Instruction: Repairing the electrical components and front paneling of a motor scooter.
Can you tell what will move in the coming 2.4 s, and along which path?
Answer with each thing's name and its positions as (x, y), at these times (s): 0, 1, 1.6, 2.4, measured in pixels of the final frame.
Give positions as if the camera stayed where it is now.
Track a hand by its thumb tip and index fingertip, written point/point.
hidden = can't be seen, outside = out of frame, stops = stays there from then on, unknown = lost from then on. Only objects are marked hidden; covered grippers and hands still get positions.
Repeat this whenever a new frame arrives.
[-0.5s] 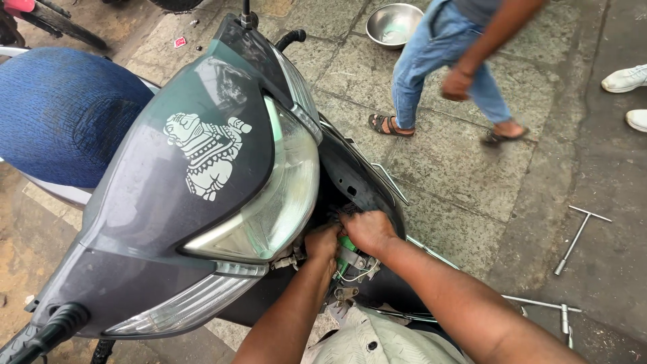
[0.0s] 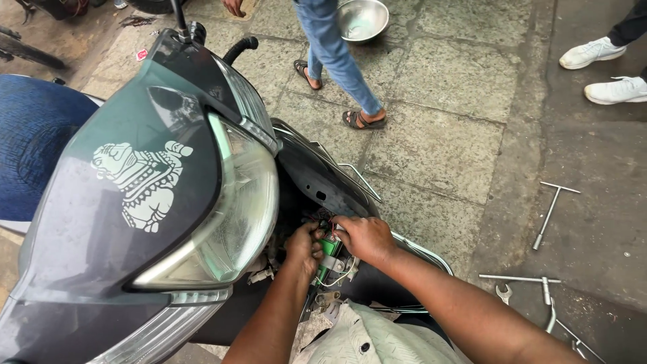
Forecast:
left hand: (315, 223)/(316, 230) (335, 224)/(338, 222) (334, 225)/(335, 231) (328, 219)/(334, 226)

